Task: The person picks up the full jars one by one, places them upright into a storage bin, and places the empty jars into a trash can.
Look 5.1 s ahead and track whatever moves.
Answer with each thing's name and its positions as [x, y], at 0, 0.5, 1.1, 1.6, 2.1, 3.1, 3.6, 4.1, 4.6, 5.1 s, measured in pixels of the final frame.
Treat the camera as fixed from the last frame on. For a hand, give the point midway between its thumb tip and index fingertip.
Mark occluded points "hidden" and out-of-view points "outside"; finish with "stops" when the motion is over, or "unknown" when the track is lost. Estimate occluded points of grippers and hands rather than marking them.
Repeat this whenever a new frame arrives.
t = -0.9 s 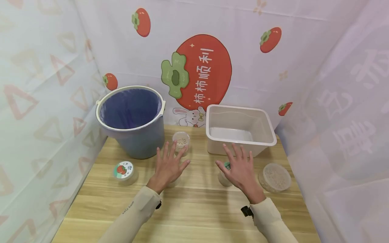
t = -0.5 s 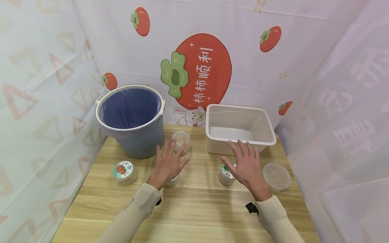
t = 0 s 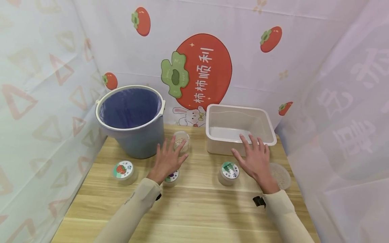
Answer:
small clear jar of pale seeds: [181, 142] [181, 142] [181, 142] [181, 142] [181, 142] [185, 141] [190, 131] [199, 120] [210, 111] [216, 109]
left hand: [186, 148] [187, 143] [189, 139] [189, 139] [189, 139] [192, 139] [197, 130] [207, 121] [218, 110] [226, 108]
right hand: [238, 144] [244, 138] [249, 136] [249, 137] [248, 138] stops

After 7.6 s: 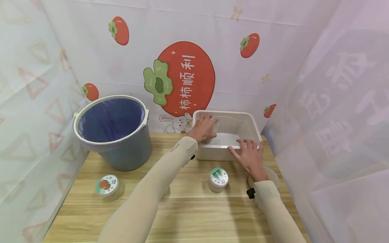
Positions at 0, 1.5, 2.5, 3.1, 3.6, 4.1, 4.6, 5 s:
small clear jar of pale seeds: [210, 128] hidden hidden [204, 137] stops
left hand: [218, 126] [219, 133] [217, 138] [215, 143] [213, 145] stops

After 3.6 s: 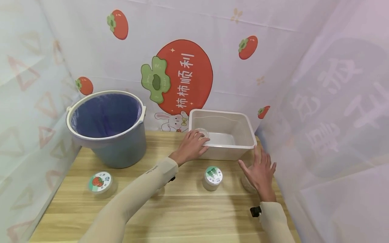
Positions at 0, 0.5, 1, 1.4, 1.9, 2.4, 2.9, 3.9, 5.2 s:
wide clear jar of grains: [255, 180] [255, 180] [255, 180] [255, 180] [255, 180] [254, 179] [259, 175] [267, 148] [237, 129]
right hand: [248, 155] [249, 163] [248, 166] [246, 169] [248, 171] [249, 171] [254, 166] [261, 138] [230, 121]

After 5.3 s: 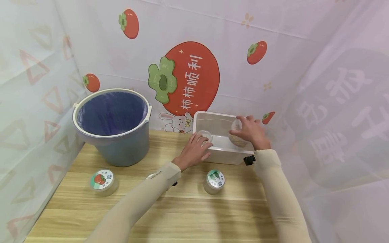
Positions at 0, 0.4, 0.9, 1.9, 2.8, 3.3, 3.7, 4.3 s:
wide clear jar of grains: [241, 133] [238, 133] [235, 135] [232, 140] [229, 143] stops
right hand: [234, 125] [231, 125] [229, 128] [223, 137] [223, 142] [223, 138] [225, 132] [224, 128]

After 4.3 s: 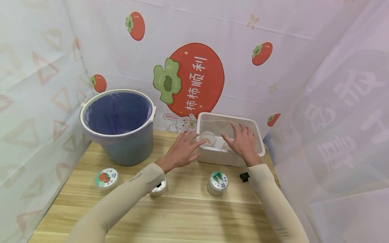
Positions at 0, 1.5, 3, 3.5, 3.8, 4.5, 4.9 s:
jar with green-picture lid: [217, 183] [217, 183] [217, 183] [217, 183] [217, 181] [212, 177] [207, 175]
left hand: [203, 148] [151, 132] [115, 133] stops
right hand: [228, 129] [220, 147] [211, 174] [211, 176] [211, 177] [206, 174] [200, 171]

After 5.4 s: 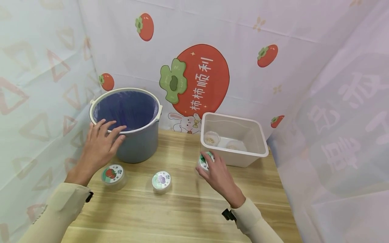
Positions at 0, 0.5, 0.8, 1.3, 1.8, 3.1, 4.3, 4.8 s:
jar with green-picture lid: [207, 163] [201, 151] [195, 143] [190, 130] [182, 117] [146, 104] hidden hidden
right hand: [198, 161] [193, 147] [187, 140] [182, 126] [172, 112] [137, 100] [135, 115] [141, 126]

